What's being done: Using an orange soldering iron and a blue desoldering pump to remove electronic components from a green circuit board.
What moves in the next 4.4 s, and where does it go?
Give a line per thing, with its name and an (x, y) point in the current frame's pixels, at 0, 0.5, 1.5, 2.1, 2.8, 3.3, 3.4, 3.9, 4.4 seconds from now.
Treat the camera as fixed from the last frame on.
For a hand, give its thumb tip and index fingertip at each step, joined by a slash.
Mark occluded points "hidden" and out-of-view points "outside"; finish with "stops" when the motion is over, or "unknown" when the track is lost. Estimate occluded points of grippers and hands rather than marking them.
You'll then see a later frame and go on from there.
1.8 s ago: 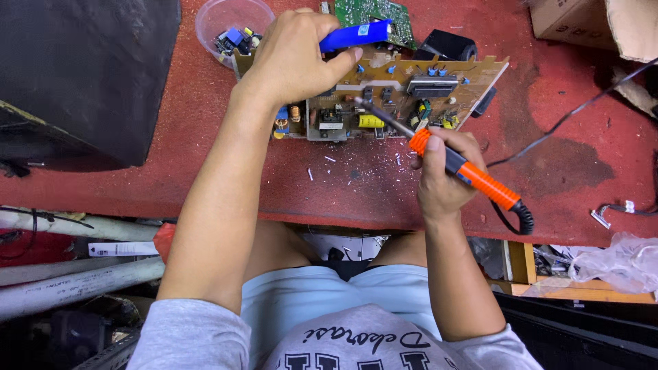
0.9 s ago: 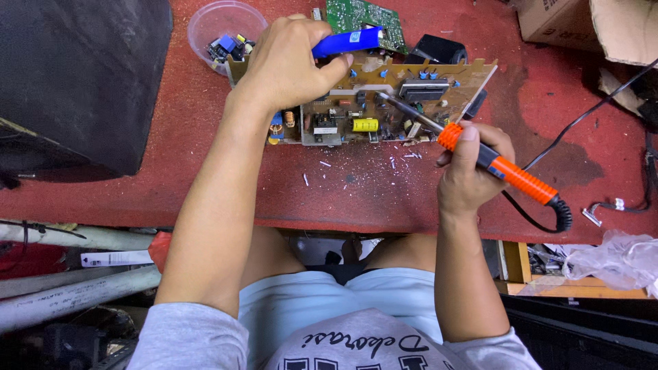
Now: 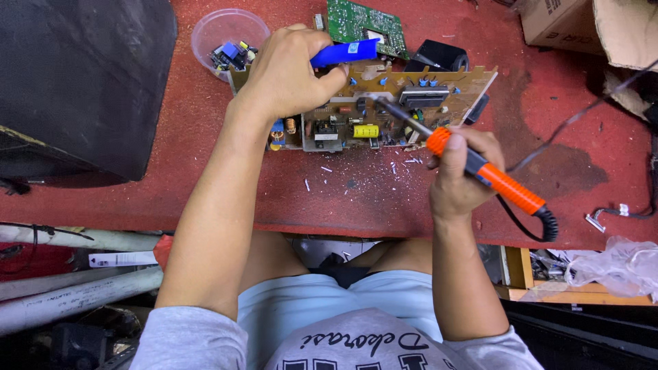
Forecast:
orange soldering iron: (463, 155) (449, 158) (482, 169) (607, 199) (480, 123) (479, 125) stops
blue desoldering pump: (316, 59) (315, 62) (316, 60) (313, 167) (297, 187) (270, 112) (282, 104) (320, 85) (320, 96)
large green and brown circuit board: (363, 108) (363, 110) (365, 111) (358, 134) (351, 144) stops
left hand: (340, 69)/(318, 73) (339, 73)/(323, 72) (340, 85)/(320, 77) (346, 154)/(333, 165) (332, 189)/(327, 169) (235, 98)/(284, 91) (254, 87)/(298, 84) (309, 66)/(337, 69) (307, 77)/(334, 76)
right hand: (460, 137)/(453, 136) (443, 142)/(441, 138) (483, 149)/(477, 148) (648, 198)/(600, 177) (478, 105)/(468, 117) (479, 107)/(469, 117) (477, 107)/(467, 118) (482, 110)/(471, 121) (483, 111)/(472, 121)

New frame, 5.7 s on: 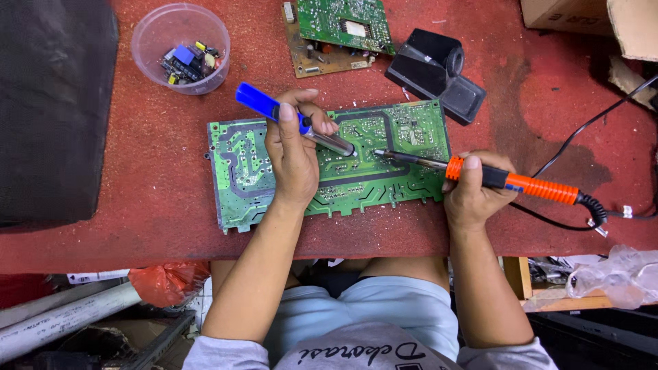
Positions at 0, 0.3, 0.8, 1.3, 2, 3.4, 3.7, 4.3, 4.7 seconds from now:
orange soldering iron: (475, 174) (472, 176) (472, 175) (467, 184) (466, 189) (470, 183) (468, 191) (458, 177) (461, 172)
right hand: (464, 159)/(464, 163) (465, 162)/(467, 163) (469, 160)/(467, 163) (463, 167)/(462, 174) (457, 172)/(464, 174) (461, 169)/(462, 171) (463, 172)/(467, 177) (442, 157)/(450, 165) (443, 150)/(451, 161)

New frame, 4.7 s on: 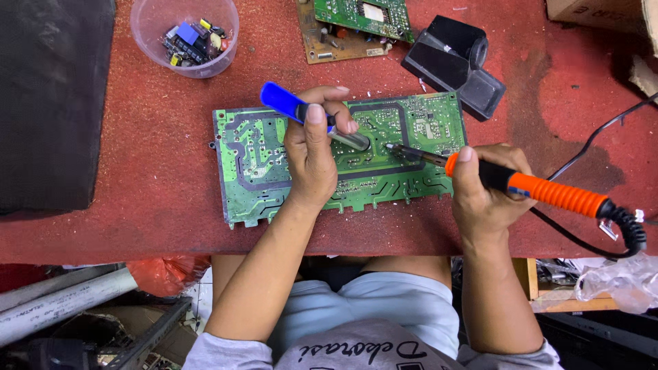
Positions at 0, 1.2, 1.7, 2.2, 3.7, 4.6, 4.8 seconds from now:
orange soldering iron: (483, 174) (480, 178) (485, 168) (495, 149) (498, 116) (502, 124) (498, 125)
left hand: (314, 110)/(343, 93) (312, 109)/(342, 93) (312, 109)/(341, 93) (311, 109)/(341, 93) (296, 103)/(327, 86) stops
right hand: (466, 149)/(473, 161) (470, 155)/(474, 166) (475, 143)/(476, 156) (487, 124)/(483, 139) (508, 93)/(481, 107) (519, 122)/(505, 109) (513, 117)/(503, 120)

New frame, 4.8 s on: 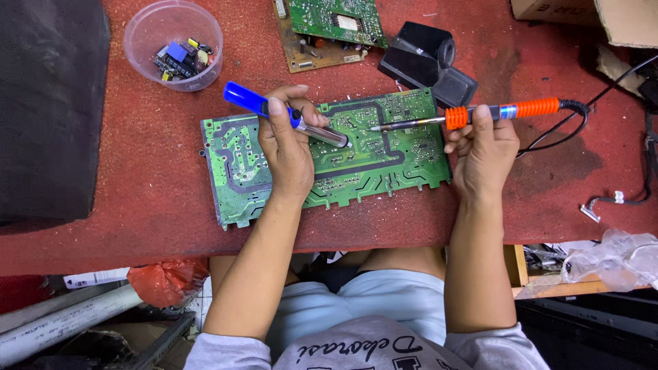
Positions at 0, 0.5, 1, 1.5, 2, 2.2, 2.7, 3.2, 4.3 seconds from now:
orange soldering iron: (469, 116) (474, 114) (466, 122) (466, 121) (465, 123) (464, 122) (456, 120) (459, 121) (455, 131)
right hand: (481, 108)/(474, 112) (496, 109)/(486, 103) (493, 111)/(480, 108) (455, 117)/(469, 109) (454, 117)/(469, 111) (454, 115)/(466, 111) (451, 111)/(455, 113) (454, 112)/(463, 110) (447, 128)/(458, 118)

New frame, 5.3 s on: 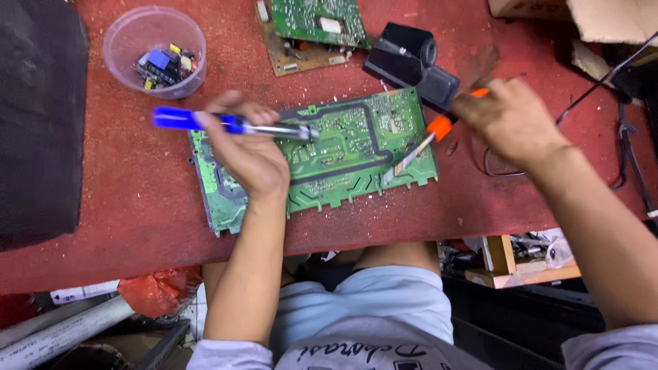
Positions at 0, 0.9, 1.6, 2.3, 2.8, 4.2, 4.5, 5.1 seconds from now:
orange soldering iron: (444, 121) (394, 120) (392, 118) (422, 137) (424, 147) (430, 128) (438, 130) (443, 127)
blue desoldering pump: (234, 124) (217, 132) (213, 132) (212, 132) (215, 130) (213, 129) (216, 128) (240, 124)
left hand: (199, 119)/(235, 96) (178, 141)/(207, 104) (174, 141)/(202, 104) (171, 141)/(204, 108) (173, 137)/(207, 105) (175, 135)/(204, 101) (176, 134)/(206, 101) (201, 120)/(243, 94)
right hand: (473, 117)/(455, 102) (456, 130)/(469, 95) (426, 122)/(440, 96) (463, 151)/(466, 127) (470, 166)/(473, 141) (470, 124)/(474, 119) (461, 128)/(479, 117) (452, 121)/(463, 114)

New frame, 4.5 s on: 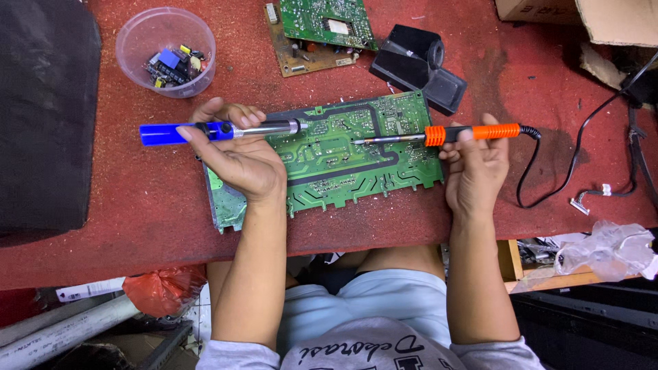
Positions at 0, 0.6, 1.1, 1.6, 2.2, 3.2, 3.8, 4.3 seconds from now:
orange soldering iron: (443, 135) (448, 132) (450, 134) (456, 137) (452, 137) (455, 139) (456, 139) (453, 157)
blue desoldering pump: (223, 131) (247, 126) (260, 124) (264, 122) (263, 122) (266, 124) stops
left hand: (184, 135)/(214, 103) (209, 122)/(251, 97) (229, 115)/(270, 97) (241, 112)/(274, 96) (241, 111)/(273, 96) (245, 113)/(279, 100) stops
right hand: (466, 133)/(484, 122) (457, 126)/(468, 119) (459, 124)/(467, 127) (464, 127)/(477, 128) (454, 125)/(469, 129) (461, 130)/(472, 129) (464, 131)/(474, 130) (448, 150)/(469, 153)

